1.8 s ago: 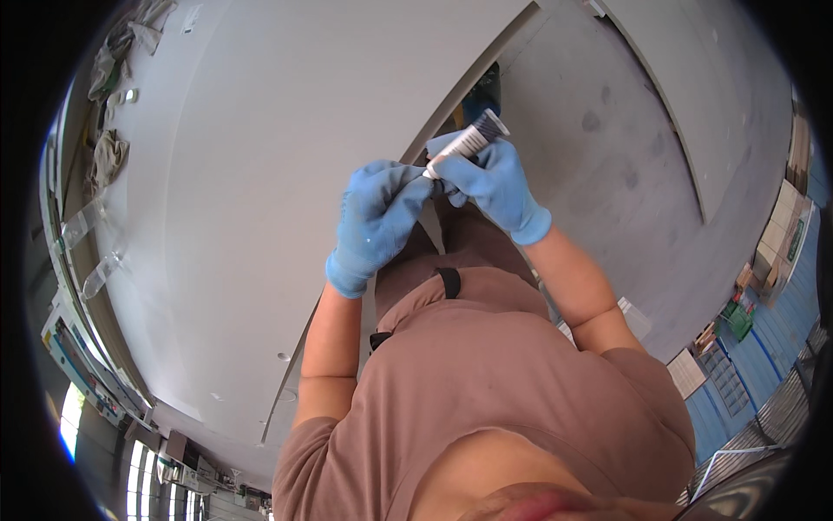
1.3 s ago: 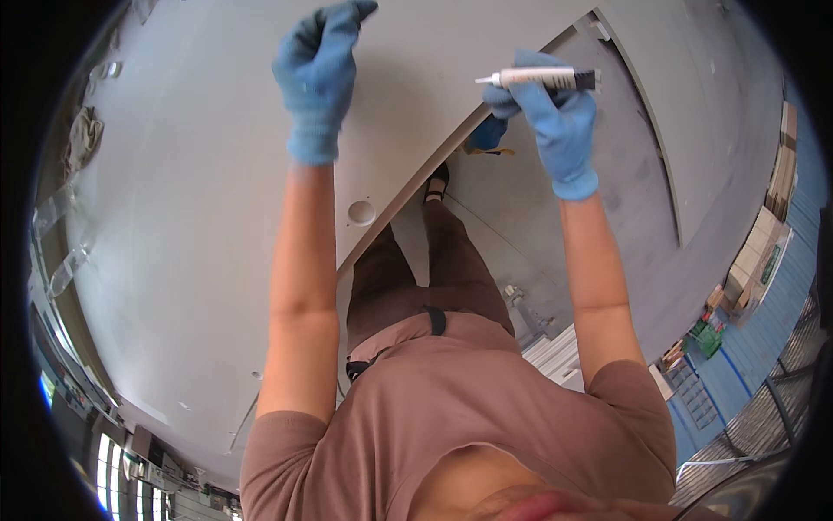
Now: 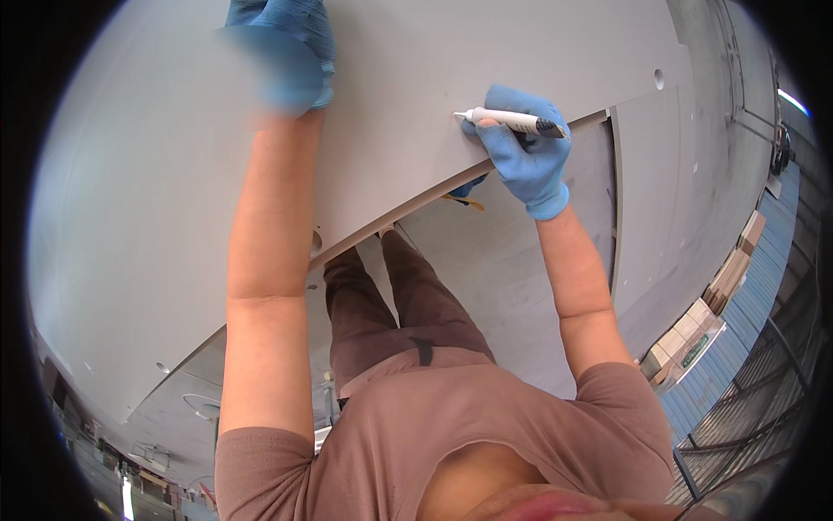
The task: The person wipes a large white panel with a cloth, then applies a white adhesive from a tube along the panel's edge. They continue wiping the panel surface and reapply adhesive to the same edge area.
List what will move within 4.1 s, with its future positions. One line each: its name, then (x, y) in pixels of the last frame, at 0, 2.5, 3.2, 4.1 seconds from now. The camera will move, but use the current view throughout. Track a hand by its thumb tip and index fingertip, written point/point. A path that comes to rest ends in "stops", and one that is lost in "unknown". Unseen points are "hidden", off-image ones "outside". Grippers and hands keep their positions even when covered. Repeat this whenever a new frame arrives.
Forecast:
right hand: (472, 123)/(484, 104) (473, 123)/(487, 109) (471, 122)/(484, 111) (488, 117)/(493, 105)

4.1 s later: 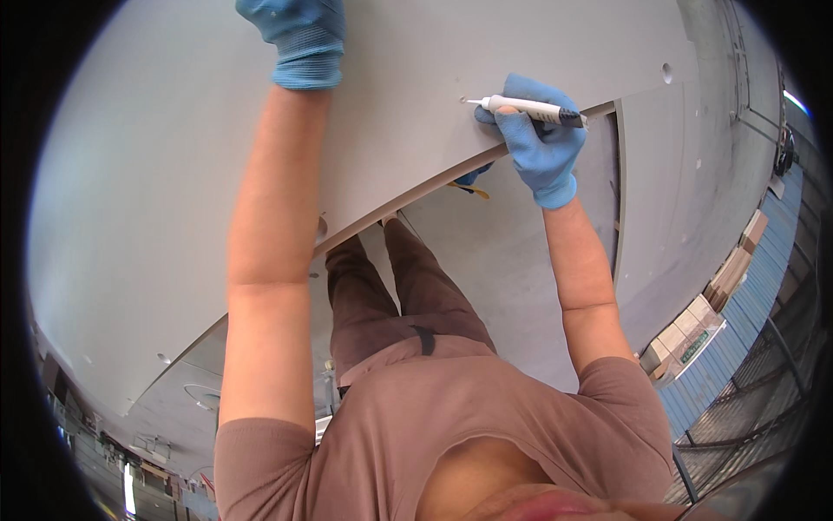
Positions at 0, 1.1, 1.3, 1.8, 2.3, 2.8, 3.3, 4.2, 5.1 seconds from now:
white adhesive tube with dark end: (528, 109) (682, 365) (680, 399) (637, 452) (611, 460) (570, 369) (544, 282) (580, 122) (527, 71)
left hand: outside (339, 320)/(466, 298) (328, 379)/(465, 311) (223, 404)/(389, 323) (189, 425)/(349, 367) (270, 372)/(334, 310) (541, 395)/(506, 406) (254, 48)/(245, 48) (252, 46)/(245, 45)
right hand: (497, 104)/(502, 92) (643, 476)/(669, 414) outside/(662, 479) outside outside/(534, 491) (479, 507)/(397, 345) (556, 282)/(601, 254) (555, 121)/(540, 87) (492, 76)/(487, 77)

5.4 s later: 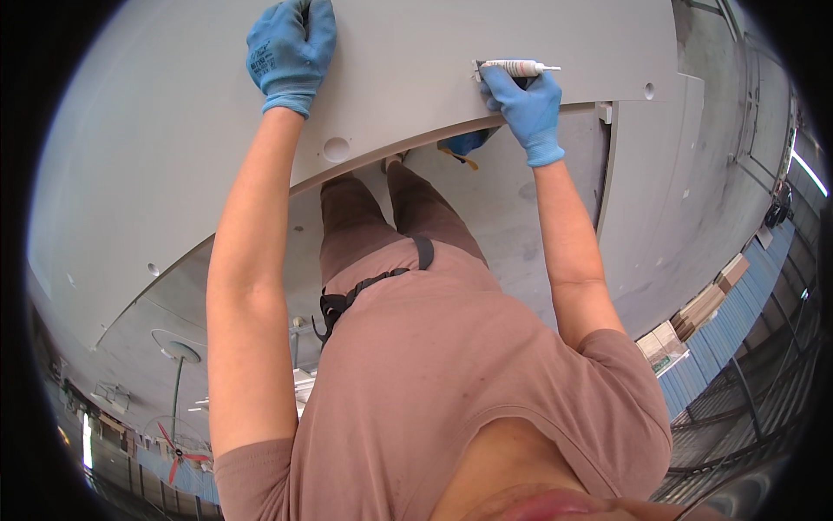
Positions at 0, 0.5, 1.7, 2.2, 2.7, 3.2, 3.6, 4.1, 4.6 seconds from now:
white adhesive tube with dark end: (514, 68) (512, 70) (527, 71) (541, 76) (529, 69) (518, 53) stops
right hand: (486, 68)/(487, 71) (484, 68)/(485, 69) (499, 66)/(501, 68) (512, 69)/(515, 68) (502, 67)/(500, 68) (488, 53)/(489, 54) (482, 53)/(482, 57) (478, 55)/(481, 59) (484, 51)/(484, 58)

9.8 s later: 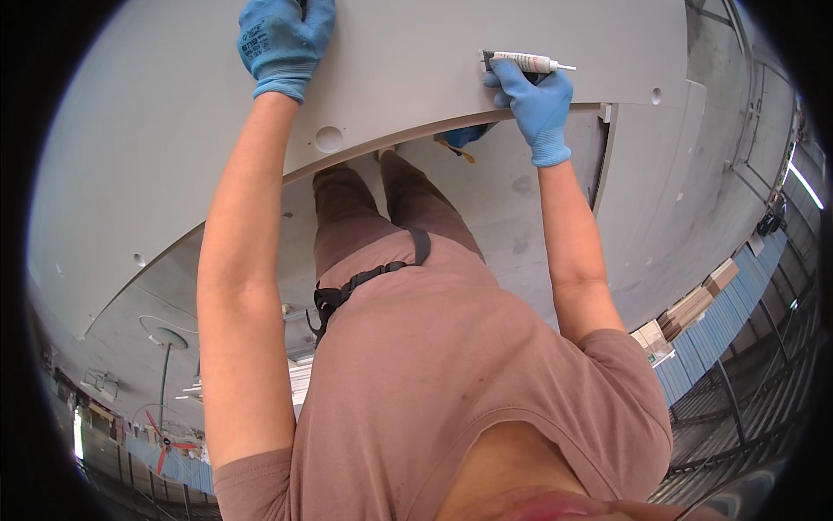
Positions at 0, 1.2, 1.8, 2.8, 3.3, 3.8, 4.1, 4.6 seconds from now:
white adhesive tube with dark end: (526, 63) (516, 61) (526, 60) (551, 57) (531, 64) (505, 54) (524, 46) (503, 51)
right hand: (496, 56)/(494, 61) (487, 61)/(485, 67) (496, 56)/(492, 62) (521, 56)/(520, 50) (504, 70)/(501, 64) (485, 65)/(483, 58) (499, 58)/(495, 52) (481, 64)/(481, 56)

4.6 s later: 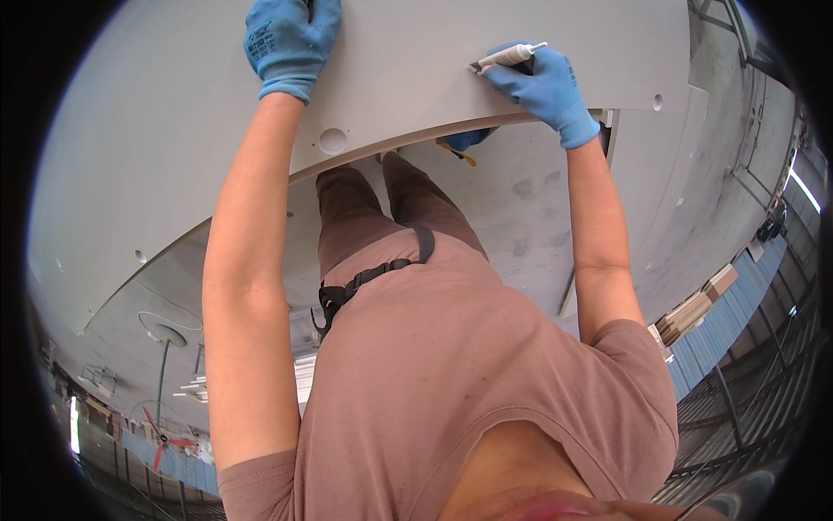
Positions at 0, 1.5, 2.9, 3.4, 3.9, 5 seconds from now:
white adhesive tube with dark end: (508, 56) (503, 44) (515, 43) (512, 43) (536, 27) (522, 31)
right hand: (485, 68)/(486, 61) (490, 57)/(488, 51) (491, 56)/(493, 49) (487, 54)/(490, 51) (510, 34)/(508, 31) (493, 41)/(500, 38)

